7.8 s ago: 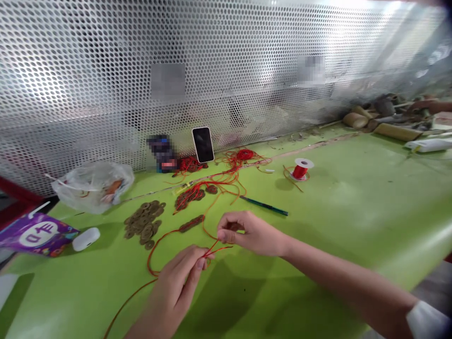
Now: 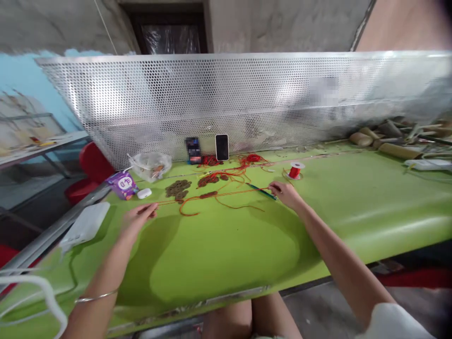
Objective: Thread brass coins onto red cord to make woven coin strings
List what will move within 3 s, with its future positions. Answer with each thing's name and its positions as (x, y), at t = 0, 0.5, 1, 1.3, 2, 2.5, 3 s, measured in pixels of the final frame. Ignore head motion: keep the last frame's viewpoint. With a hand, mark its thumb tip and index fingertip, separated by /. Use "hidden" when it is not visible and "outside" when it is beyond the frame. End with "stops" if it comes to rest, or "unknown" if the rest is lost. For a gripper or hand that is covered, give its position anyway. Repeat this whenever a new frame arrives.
long red cord: (215, 195) (221, 201) (222, 201) (221, 200) (222, 201) (221, 200) (224, 192)
left hand: (155, 204)/(155, 204) (161, 210)/(161, 208) (162, 210)/(160, 207) (162, 209)/(160, 206) (162, 209)/(161, 207) (159, 208)/(159, 205) (150, 178)/(154, 176)

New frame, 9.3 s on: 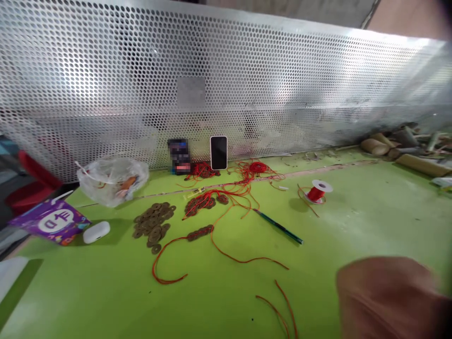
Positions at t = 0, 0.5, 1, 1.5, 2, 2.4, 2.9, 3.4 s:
long red cord: hidden (301, 338) outside outside outside outside outside outside
brass coin: hidden hidden hidden hidden hidden (223, 213) (234, 251) (232, 251)

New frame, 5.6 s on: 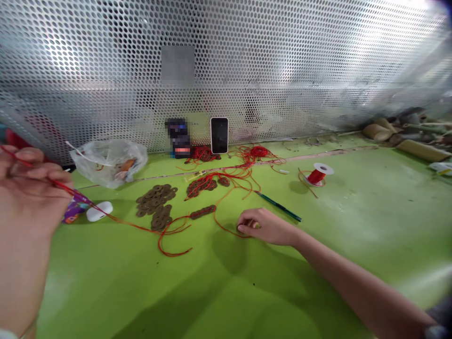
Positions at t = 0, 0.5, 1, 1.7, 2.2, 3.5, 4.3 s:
long red cord: hidden (182, 200) (154, 192) (223, 229) (224, 233) (227, 247) (230, 249)
brass coin: (239, 229) (189, 238) (248, 214) (231, 210) (232, 208) (235, 210) (237, 215)
right hand: (239, 229)/(240, 234) (188, 241)/(189, 247) (249, 211)/(250, 218) (230, 206)/(230, 215) (233, 209)/(226, 204) (235, 212)/(231, 208) (237, 215)/(231, 213)

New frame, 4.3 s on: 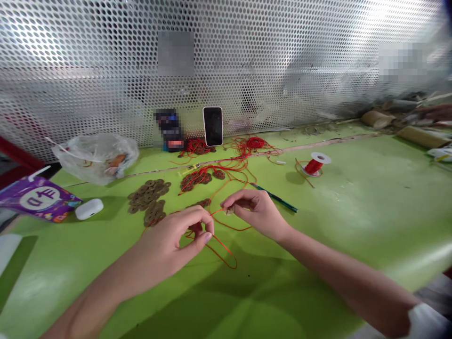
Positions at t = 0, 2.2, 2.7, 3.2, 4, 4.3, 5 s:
long red cord: (222, 244) (150, 170) (163, 175) (197, 199) (157, 222) (119, 280) (150, 243)
brass coin: (230, 209) hidden (115, 177) (221, 206) hidden (76, 298) (82, 288)
right hand: (230, 209)/(224, 207) (258, 176)/(252, 175) (279, 165)/(274, 164) (289, 149)/(286, 147) unknown

